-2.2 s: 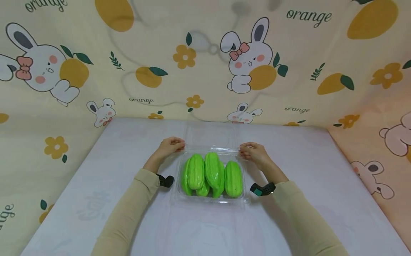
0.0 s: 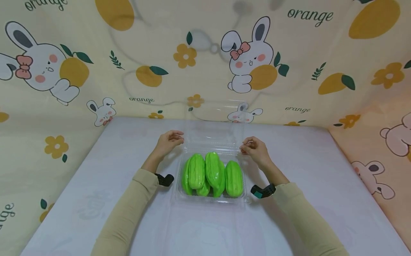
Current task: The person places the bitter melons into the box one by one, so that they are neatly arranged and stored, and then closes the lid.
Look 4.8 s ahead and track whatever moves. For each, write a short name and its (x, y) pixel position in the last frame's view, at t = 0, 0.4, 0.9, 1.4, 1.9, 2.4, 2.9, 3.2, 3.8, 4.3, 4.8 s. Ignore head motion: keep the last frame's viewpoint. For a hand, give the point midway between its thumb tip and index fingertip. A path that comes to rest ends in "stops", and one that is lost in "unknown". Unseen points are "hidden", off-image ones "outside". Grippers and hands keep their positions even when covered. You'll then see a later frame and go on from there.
right hand: (246, 145) (246, 146) (246, 146) (247, 145) (248, 140) (250, 138) (253, 138) (253, 139) (253, 140) (256, 140) (257, 141)

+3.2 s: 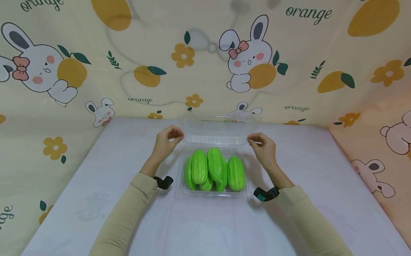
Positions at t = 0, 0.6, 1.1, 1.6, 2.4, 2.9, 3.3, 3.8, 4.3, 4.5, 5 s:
clear plastic box with hinged lid: (215, 156) (216, 158) (215, 159) (215, 160) (216, 162) stops
left hand: (186, 136) (185, 138) (185, 140) (186, 141) (182, 139) (183, 140) (183, 141) (185, 142) (186, 145) (186, 145) (185, 148)
right hand: (252, 138) (252, 139) (256, 140) (257, 140) (256, 143) (256, 144) (256, 144) (256, 146) (257, 148) (257, 150) (258, 155)

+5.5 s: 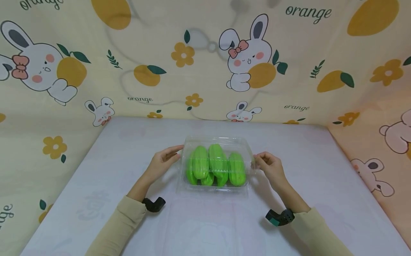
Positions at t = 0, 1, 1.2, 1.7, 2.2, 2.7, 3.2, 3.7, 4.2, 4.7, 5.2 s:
right hand: (259, 158) (257, 166) (257, 168) (258, 174) (258, 182) (257, 187) (253, 191) stops

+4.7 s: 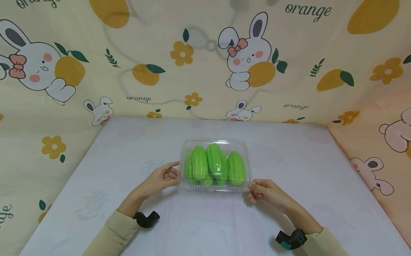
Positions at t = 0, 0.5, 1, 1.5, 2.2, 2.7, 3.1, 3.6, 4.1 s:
left hand: (184, 172) (185, 178) stops

